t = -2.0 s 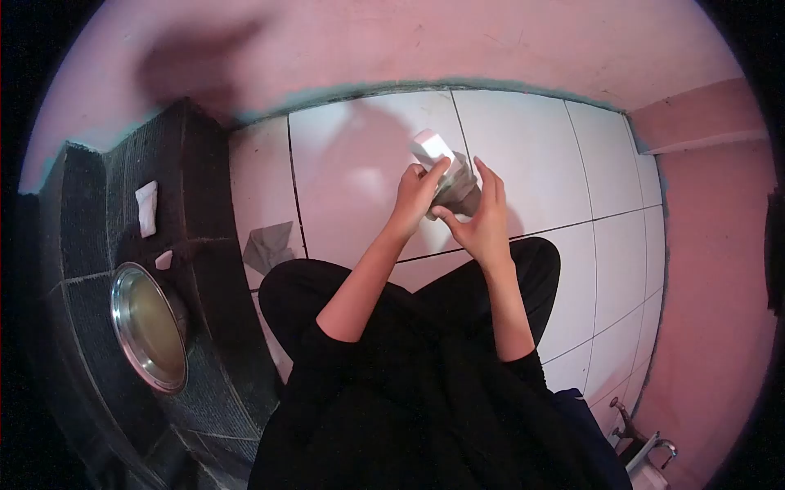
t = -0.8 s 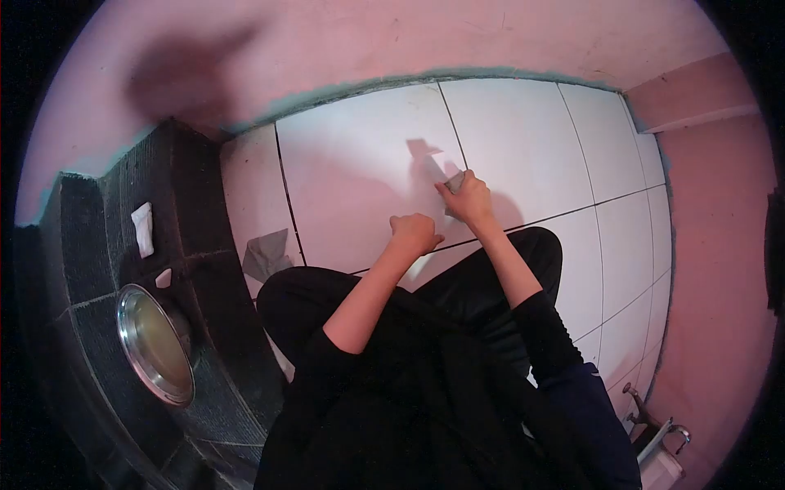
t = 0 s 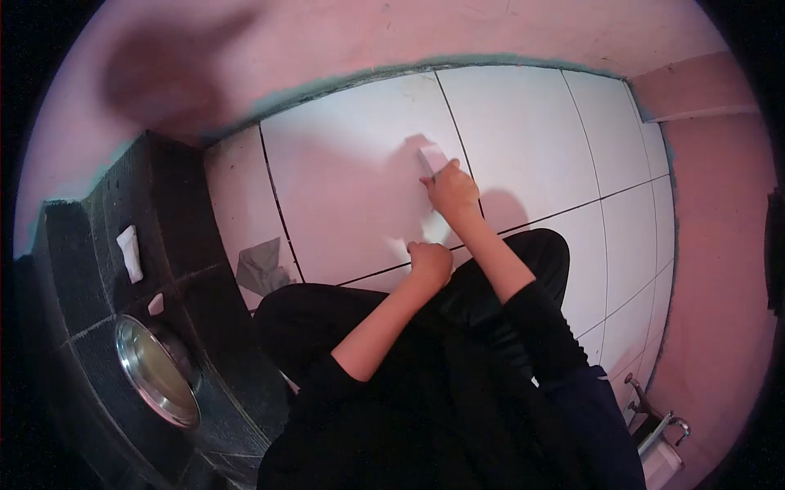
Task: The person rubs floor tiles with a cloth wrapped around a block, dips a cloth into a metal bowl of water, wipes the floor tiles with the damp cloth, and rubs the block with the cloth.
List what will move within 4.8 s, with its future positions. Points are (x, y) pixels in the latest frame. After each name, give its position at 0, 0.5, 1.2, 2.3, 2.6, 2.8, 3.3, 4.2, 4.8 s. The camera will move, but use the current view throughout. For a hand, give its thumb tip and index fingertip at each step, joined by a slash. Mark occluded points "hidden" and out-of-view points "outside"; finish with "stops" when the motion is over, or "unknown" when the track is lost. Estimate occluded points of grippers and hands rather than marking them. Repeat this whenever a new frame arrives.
white rectangular block: (435, 163) (421, 118) (428, 138) (428, 143) (412, 96) (420, 125) (438, 174) (452, 205) (411, 98)
gray-green cloth: (438, 180) (424, 156) (431, 180) (430, 187) (420, 138) (424, 166) (439, 214) (455, 251) (415, 140)
left hand: (450, 266)/(437, 261) (448, 258)/(432, 254) (449, 265)/(437, 263) (450, 269)/(440, 266) (437, 259)/(436, 258) (431, 257)/(423, 256) (450, 281)/(446, 281) stops
right hand: (424, 175)/(455, 170) (410, 131)/(440, 123) (419, 154)/(446, 146) (417, 159)/(445, 153) (402, 108)/(431, 101) (410, 142)/(437, 129) (430, 186)/(457, 180) (445, 219)/(471, 210) (403, 111)/(431, 105)

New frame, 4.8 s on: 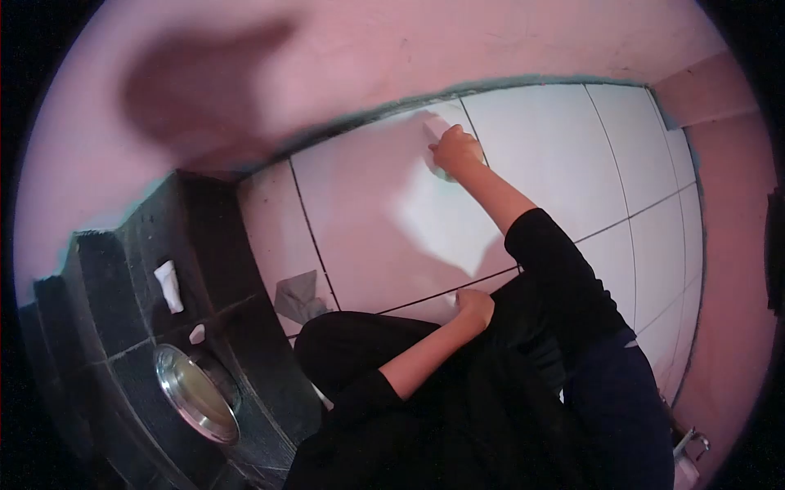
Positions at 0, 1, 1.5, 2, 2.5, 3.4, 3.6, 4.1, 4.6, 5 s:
white rectangular block: (438, 130) (449, 157) (440, 139) (463, 220) (423, 126) (436, 169) (423, 133) (422, 134) (428, 151) (416, 117)
gray-green cloth: (444, 173) (456, 201) (447, 182) (465, 261) (430, 169) (443, 213) (429, 177) (428, 174) (438, 198) (422, 161)
right hand: (431, 145)/(458, 135) (441, 171)/(467, 163) (432, 156)/(455, 145) (458, 233)/(483, 224) (415, 141)/(440, 132) (429, 185)/(453, 177) (414, 147)/(438, 140) (412, 149)/(434, 136) (421, 166)/(447, 159) (406, 134)/(431, 124)

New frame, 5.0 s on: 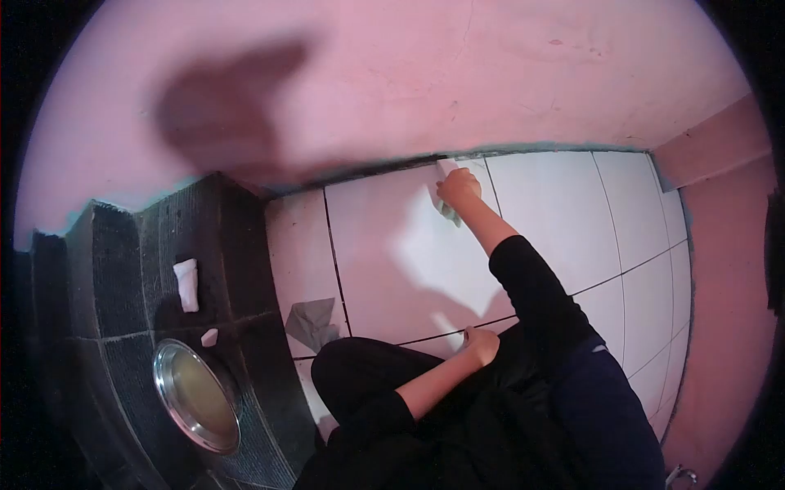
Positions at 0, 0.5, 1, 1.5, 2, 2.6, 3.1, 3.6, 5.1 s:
white rectangular block: (448, 170) (458, 223) (448, 169) (473, 239) (463, 170) (483, 241) (467, 164) (469, 266) (460, 243)
gray-green cloth: (448, 211) (461, 266) (447, 210) (470, 275) (463, 211) (480, 282) (466, 203) (473, 309) (464, 283)
right hand: (437, 185)/(459, 179) (450, 239)/(474, 237) (438, 180)/(457, 181) (466, 252)/(490, 247) (452, 181)/(472, 180) (473, 255)/(496, 253) (456, 176)/(476, 174) (463, 280)/(487, 274) (453, 255)/(477, 251)

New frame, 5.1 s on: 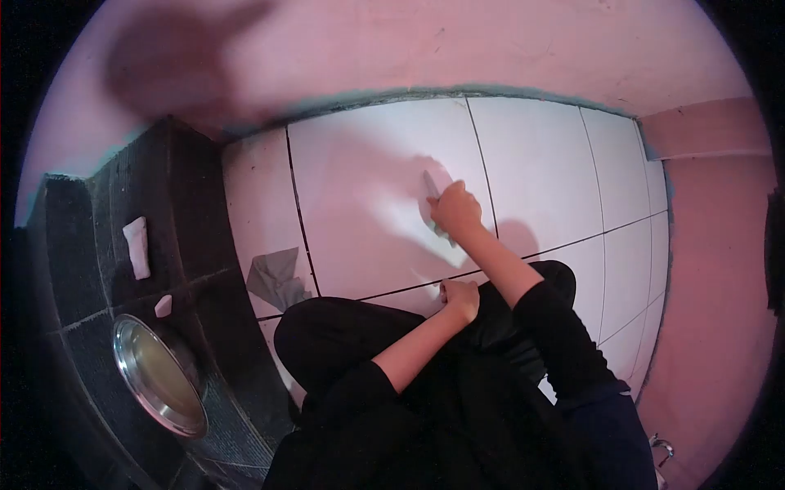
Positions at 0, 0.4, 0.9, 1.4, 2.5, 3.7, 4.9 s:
white rectangular block: (438, 185) (417, 114) (443, 214) (423, 137) (448, 182) (452, 190) (471, 263)
gray-green cloth: (442, 229) (421, 157) (446, 259) (428, 181) (451, 229) (456, 235) (476, 284)
left hand: (464, 294)/(466, 289) (463, 299)/(460, 289) (463, 298)/(465, 289) (467, 296)/(464, 288) (464, 295)/(462, 290) (464, 302)/(463, 294) (488, 327)/(481, 314)
right hand: (430, 198)/(456, 194) (406, 127)/(429, 122) (436, 231)/(460, 223) (413, 150)/(438, 147) (441, 196)/(464, 195) (445, 199)/(469, 200) (470, 283)/(493, 262)

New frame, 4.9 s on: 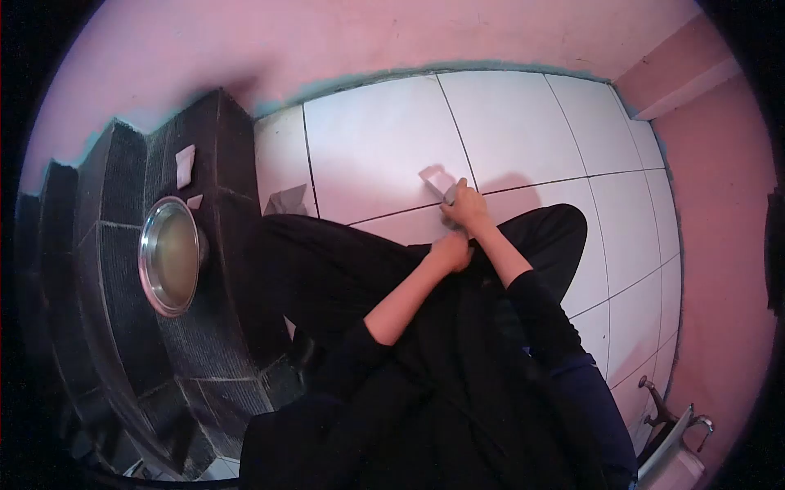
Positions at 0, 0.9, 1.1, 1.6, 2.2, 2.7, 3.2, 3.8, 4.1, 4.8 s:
white rectangular block: (443, 184) (449, 178) (446, 180) (471, 156) (455, 171) (449, 171) (447, 170) (447, 164) (447, 155) (458, 183)
gray-green cloth: (450, 203) (456, 202) (454, 203) (472, 184) (460, 183) (456, 188) (451, 186) (452, 171) (452, 164) (464, 195)
left hand: (468, 247)/(462, 238) (447, 209)/(448, 208) (445, 207)/(446, 205) (441, 199)/(439, 195) (447, 203)/(448, 202) (445, 200)/(448, 201) (445, 204)/(451, 207) (442, 208)/(448, 210) (453, 222)/(452, 227) (460, 238)/(451, 243)
right hand: (445, 202)/(462, 182) (444, 192)/(468, 191) (440, 192)/(462, 194) (462, 173)/(471, 170) (449, 182)/(470, 169) (447, 183)/(464, 170) (443, 181)/(458, 169) (448, 172)/(461, 159) (447, 166)/(460, 150) (459, 195)/(470, 185)

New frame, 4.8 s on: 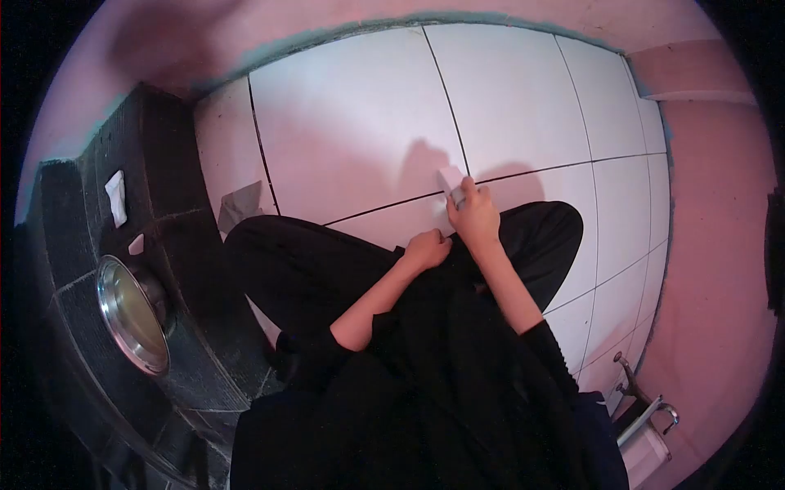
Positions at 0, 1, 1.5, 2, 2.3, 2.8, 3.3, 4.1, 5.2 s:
white rectangular block: (450, 180) (445, 139) (457, 191) (452, 144) (458, 186) (450, 136) (452, 155) (453, 160) (445, 106)
gray-green cloth: (457, 196) (451, 149) (464, 204) (458, 152) (464, 199) (456, 144) (458, 168) (459, 173) (450, 112)
right hand: (451, 195)/(465, 183) (446, 149)/(460, 137) (457, 205)/(471, 192) (454, 153)/(466, 134) (458, 202)/(471, 184) (451, 146)/(463, 126) (454, 171)/(468, 154) (454, 175)/(470, 158) (448, 116)/(461, 99)

